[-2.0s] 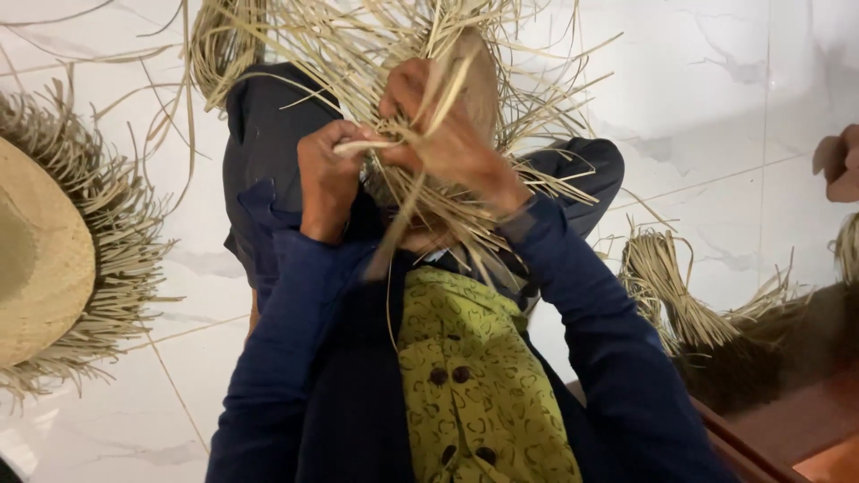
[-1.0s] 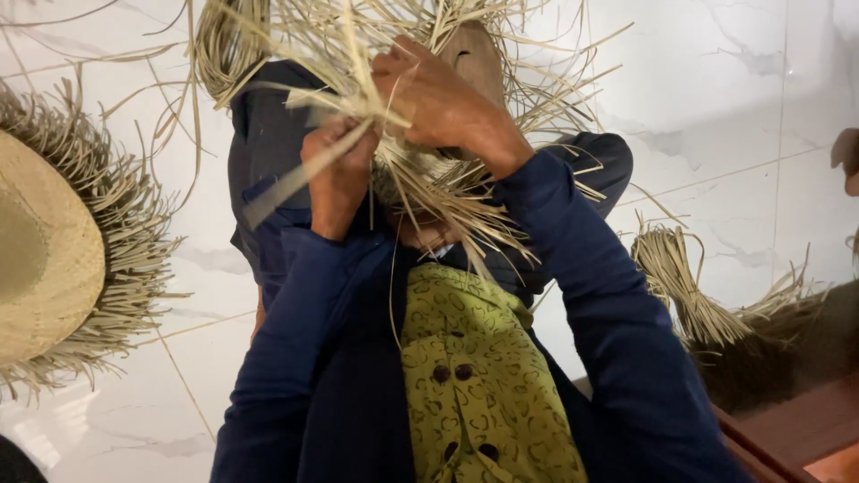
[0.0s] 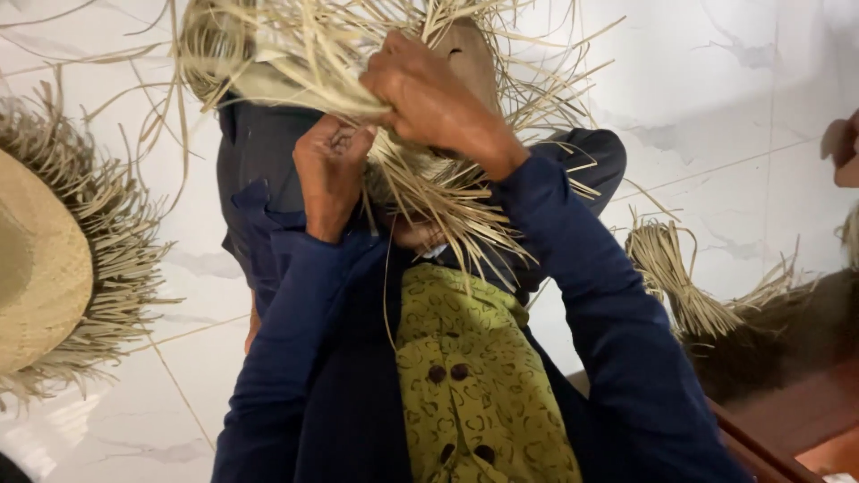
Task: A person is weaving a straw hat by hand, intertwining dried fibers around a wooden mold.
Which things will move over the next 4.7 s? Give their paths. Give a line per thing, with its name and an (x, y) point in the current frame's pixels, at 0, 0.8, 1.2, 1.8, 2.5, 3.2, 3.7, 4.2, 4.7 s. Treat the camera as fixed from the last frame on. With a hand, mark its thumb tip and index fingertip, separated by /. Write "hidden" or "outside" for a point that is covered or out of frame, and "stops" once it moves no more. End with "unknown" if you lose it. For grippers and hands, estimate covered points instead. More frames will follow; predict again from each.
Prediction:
partly woven straw hat on wooden mold: (419, 114) (417, 117) (422, 111) (423, 111) (421, 105) (424, 106) (427, 105) (426, 104) (434, 104)
left hand: (369, 130)/(368, 127) (371, 126)/(375, 118) (379, 119)/(377, 116) (379, 112)/(385, 120) (378, 114)/(385, 112) (379, 117)/(376, 109) (386, 112)/(381, 102) (388, 104)/(388, 100) (396, 108)/(396, 103)
right hand: (380, 116)/(390, 98) (379, 104)/(397, 115) (364, 101)/(387, 75) (395, 144)/(392, 129) (375, 101)/(385, 92) (378, 105)/(384, 86) (378, 68)/(385, 67) (396, 100)/(404, 110) (403, 103)/(414, 107)

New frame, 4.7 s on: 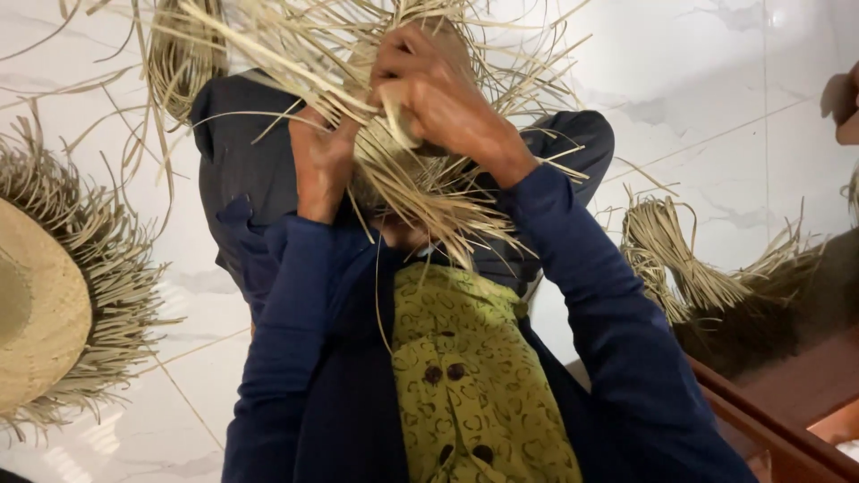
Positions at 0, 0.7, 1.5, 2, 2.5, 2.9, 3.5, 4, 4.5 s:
left hand: (363, 111)/(363, 106) (366, 111)/(364, 102) (368, 101)/(364, 95) (368, 97)/(364, 93) (361, 96)/(356, 95) (367, 88)/(361, 87) (373, 92)/(363, 98) (374, 91)/(369, 87) (378, 95)/(370, 99)
right hand: (369, 105)/(381, 108) (374, 94)/(381, 95) (357, 61)/(360, 62) (369, 73)/(380, 65) (396, 105)/(381, 98) (435, 154)/(422, 184) (399, 65)/(400, 60) (360, 22)/outside (386, 82)/(399, 84)

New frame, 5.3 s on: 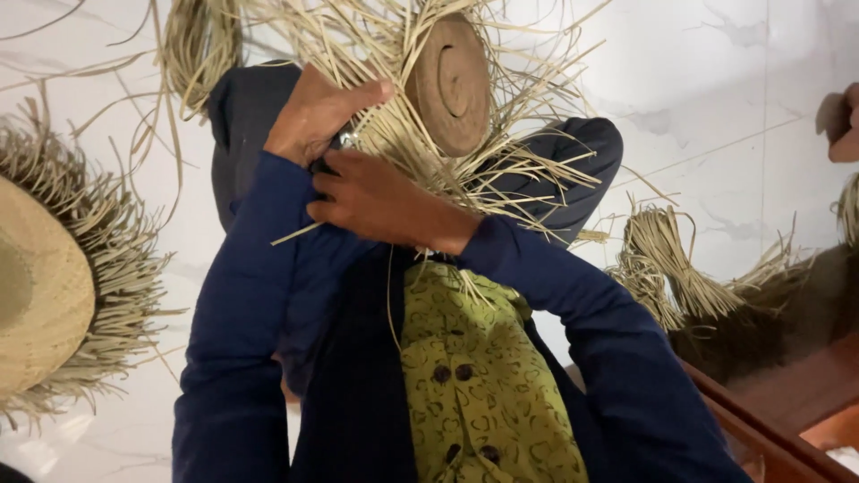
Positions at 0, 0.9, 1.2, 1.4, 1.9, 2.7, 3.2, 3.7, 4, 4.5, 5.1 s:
left hand: (384, 88)/(346, 108) (337, 127)/(345, 124) (340, 130)/(347, 131) (343, 131)/(349, 132) (345, 141)/(347, 132) (344, 130)/(341, 126) (338, 134)/(345, 125) (347, 126)/(345, 128) (348, 122)/(351, 124) (349, 116)/(355, 112) (354, 113)/(354, 109)
right hand: (325, 213)/(320, 205) (442, 115)/(394, 129) (445, 133)/(413, 80) (378, 106)/(366, 97) (343, 113)/(344, 114) (316, 92)/(324, 84) (366, 111)/(369, 118) (341, 111)/(339, 80) (355, 127)/(353, 122) (367, 135)/(366, 135) (355, 94)/(361, 89)

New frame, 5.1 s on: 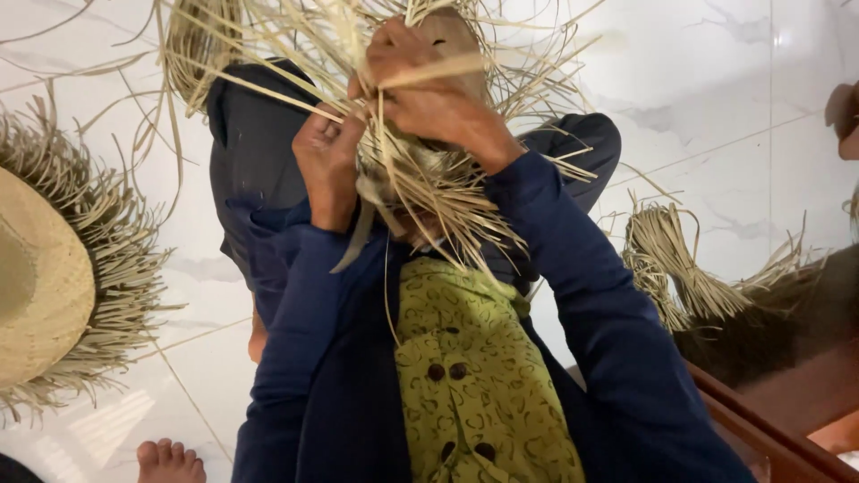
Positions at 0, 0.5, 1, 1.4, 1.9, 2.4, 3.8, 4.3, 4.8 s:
partly woven straw hat on wooden mold: (413, 106) (413, 107) (414, 109) (416, 112) (421, 120) stops
left hand: (360, 118)/(360, 115) (358, 114)/(364, 124) (364, 113)/(364, 122) (367, 118)/(370, 116) (372, 127)/(370, 118) (378, 131)/(374, 129) (377, 122)/(378, 122) (386, 117)/(380, 103) (382, 114)/(378, 107)
right hand: (360, 99)/(367, 95) (376, 120)/(370, 124) (369, 71)/(373, 68) (366, 85)/(376, 88) (386, 114)/(376, 122) (342, 70)/(360, 76) (394, 136)/(389, 136) (370, 97)/(390, 88) (409, 122)/(391, 127)

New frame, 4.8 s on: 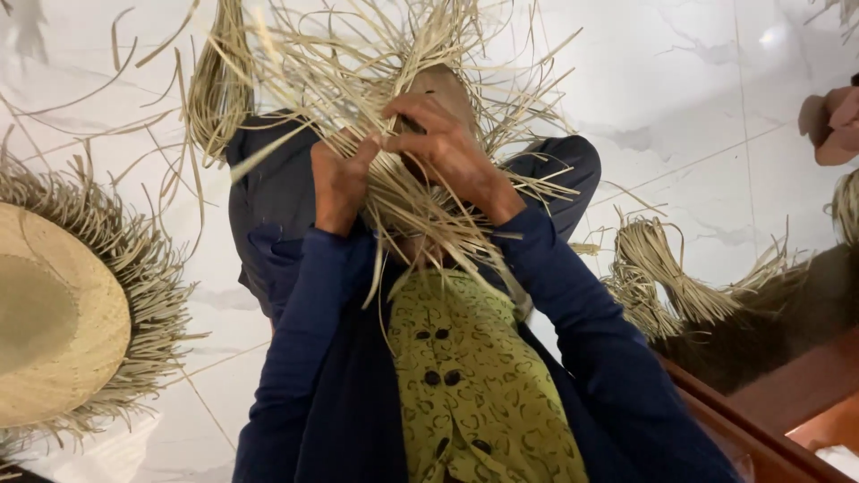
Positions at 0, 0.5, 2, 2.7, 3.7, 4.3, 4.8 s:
left hand: (374, 140)/(371, 135) (375, 137)/(363, 146) (377, 131)/(374, 135) (379, 130)/(368, 136) (382, 129)/(379, 132) (376, 130)/(362, 131) (407, 150)/(391, 151)
right hand: (400, 146)/(384, 152) (380, 116)/(394, 117) (390, 110)/(394, 113) (400, 153)/(384, 144) (401, 112)/(404, 109) (379, 49)/(354, 26) (388, 113)/(370, 100)

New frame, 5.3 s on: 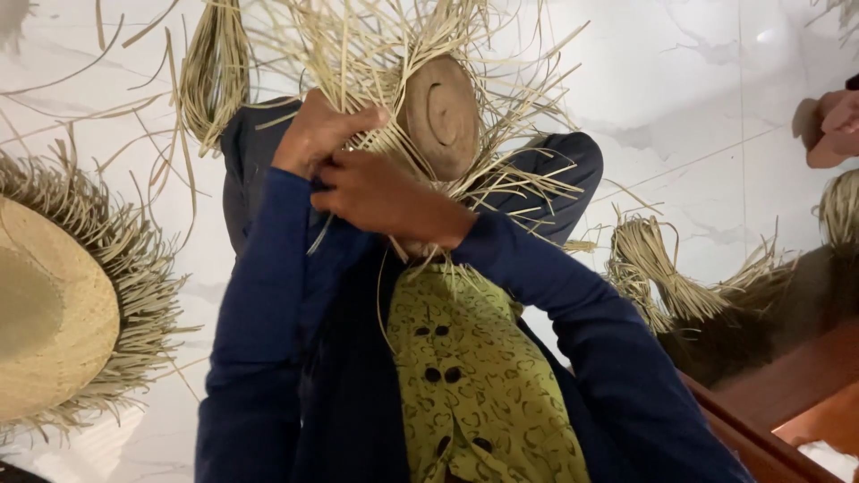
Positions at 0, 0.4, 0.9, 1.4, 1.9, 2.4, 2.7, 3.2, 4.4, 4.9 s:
partly woven straw hat on wooden mold: (412, 134) (406, 130) (399, 133) (394, 136) (396, 138) (392, 137) (393, 136) (393, 139) (392, 149) (395, 151)
left hand: (380, 115)/(367, 118) (364, 106)/(360, 106) (340, 172)/(343, 162) (334, 173)/(340, 175) (338, 173)/(344, 171) (343, 170)/(339, 162) (341, 167)/(336, 161) (341, 164)/(347, 167) (345, 157)/(341, 165) (345, 156)/(346, 163)
right hand: (336, 200)/(323, 191) (320, 224)/(322, 216) (296, 230)/(321, 238) (442, 122)/(393, 86) (364, 151)/(361, 126) (337, 142)/(340, 165) (338, 157)/(337, 158) (343, 157)/(358, 161) (328, 159)/(336, 150) (351, 168)/(355, 165)

